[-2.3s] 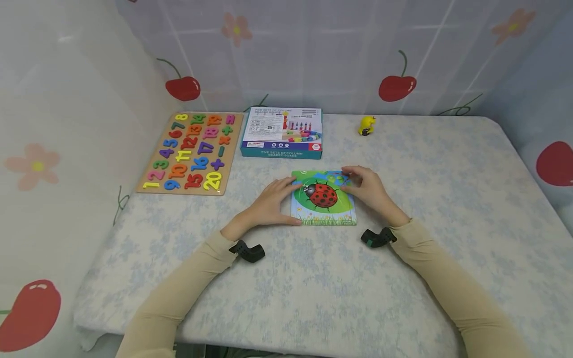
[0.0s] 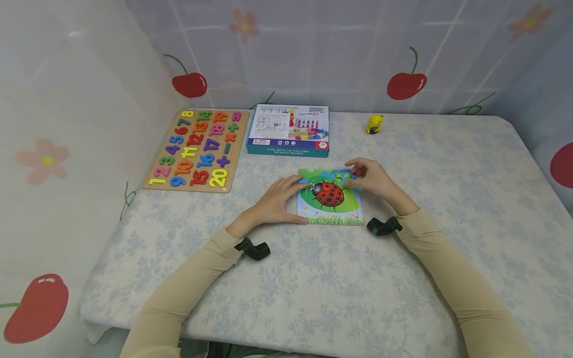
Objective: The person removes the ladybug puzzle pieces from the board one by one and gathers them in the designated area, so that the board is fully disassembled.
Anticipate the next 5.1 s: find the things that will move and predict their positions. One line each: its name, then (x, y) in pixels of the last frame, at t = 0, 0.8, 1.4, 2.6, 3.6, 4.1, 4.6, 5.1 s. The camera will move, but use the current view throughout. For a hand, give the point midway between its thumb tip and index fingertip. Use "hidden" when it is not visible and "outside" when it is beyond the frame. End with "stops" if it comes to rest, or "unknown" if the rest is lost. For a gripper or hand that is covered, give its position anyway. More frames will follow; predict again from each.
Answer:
blue and green corner puzzle piece: (347, 178) (345, 179) (349, 176) (422, 173) (431, 178) (436, 181) stops
right hand: (347, 175) (349, 171) (358, 165) (432, 163) (408, 163) (345, 173) (341, 179) (340, 177)

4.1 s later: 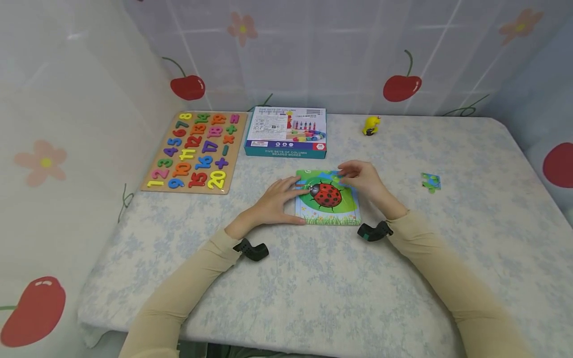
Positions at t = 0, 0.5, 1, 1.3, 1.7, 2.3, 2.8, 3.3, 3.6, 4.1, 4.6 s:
blue, green and red edge puzzle piece: (326, 179) (327, 179) (327, 178) (327, 178) (326, 180) (342, 168) (394, 171) (398, 175) stops
right hand: (342, 174) (339, 180) (337, 178) (338, 176) (337, 177) (356, 166) (409, 168) (417, 171) (408, 169) (338, 172) (317, 178)

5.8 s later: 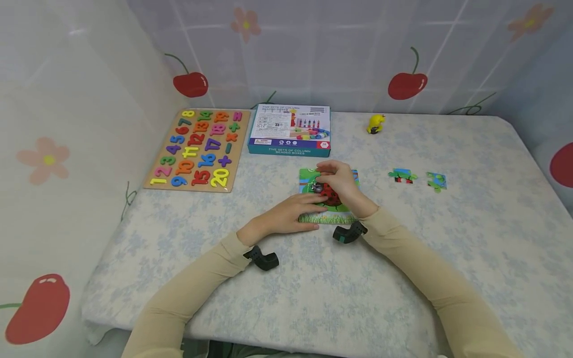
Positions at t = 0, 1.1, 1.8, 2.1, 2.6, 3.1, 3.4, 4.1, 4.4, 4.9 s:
green corner puzzle piece with ladybug antenna: (310, 177) (374, 172) stops
left hand: (325, 219) (326, 218) (326, 218) (327, 217) (326, 217) (326, 217) (327, 218) (327, 219) (331, 221) (345, 218)
right hand: (319, 171) (379, 163) (384, 165) (381, 164) (359, 189) (355, 193) (355, 193) (357, 188) stops

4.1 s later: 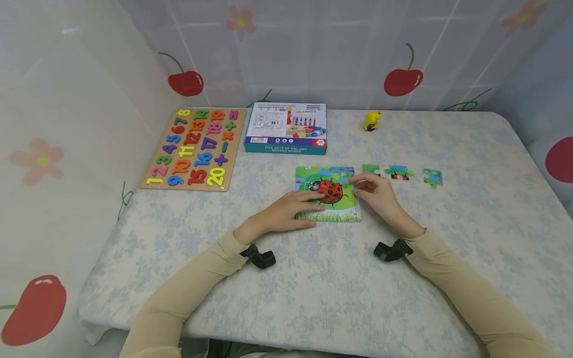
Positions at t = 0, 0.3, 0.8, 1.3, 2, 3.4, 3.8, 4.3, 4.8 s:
green edge puzzle piece with ladybug rear: (345, 191) (345, 190) (344, 190) (345, 189) (413, 194) (434, 200) stops
left hand: (324, 217) (327, 219) (341, 216) (341, 215) (339, 213) (323, 196) stops
right hand: (353, 186) (353, 185) (353, 186) (354, 184) (422, 185) (355, 181) (333, 189) stops

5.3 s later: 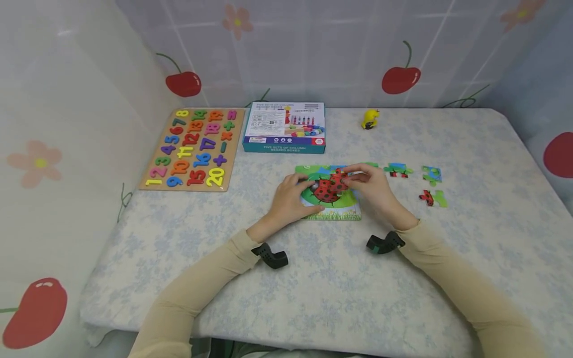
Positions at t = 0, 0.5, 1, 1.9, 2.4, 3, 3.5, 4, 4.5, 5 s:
red black-spotted puzzle piece: (339, 180) (397, 189) (404, 195) stops
green edge puzzle piece with ladybug head: (309, 192) (309, 192) (309, 192) (309, 192) (308, 191) (309, 190) (309, 188) (328, 177) (371, 190) (373, 190)
right hand: (346, 177) (404, 182) (412, 186) (343, 183) (316, 190) (314, 189) (318, 186) (338, 177) (382, 184) (383, 186)

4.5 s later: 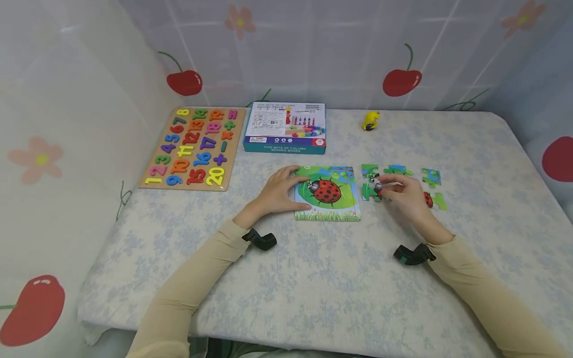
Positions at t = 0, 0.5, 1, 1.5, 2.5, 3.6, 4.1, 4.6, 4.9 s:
green and white grass corner puzzle piece: (347, 210) (347, 210) (347, 210) (347, 209) (347, 206) (438, 224) stops
right hand: (382, 185) (383, 187) (363, 198) (352, 207) (354, 204) (446, 218) (448, 214) (385, 202) (351, 200)

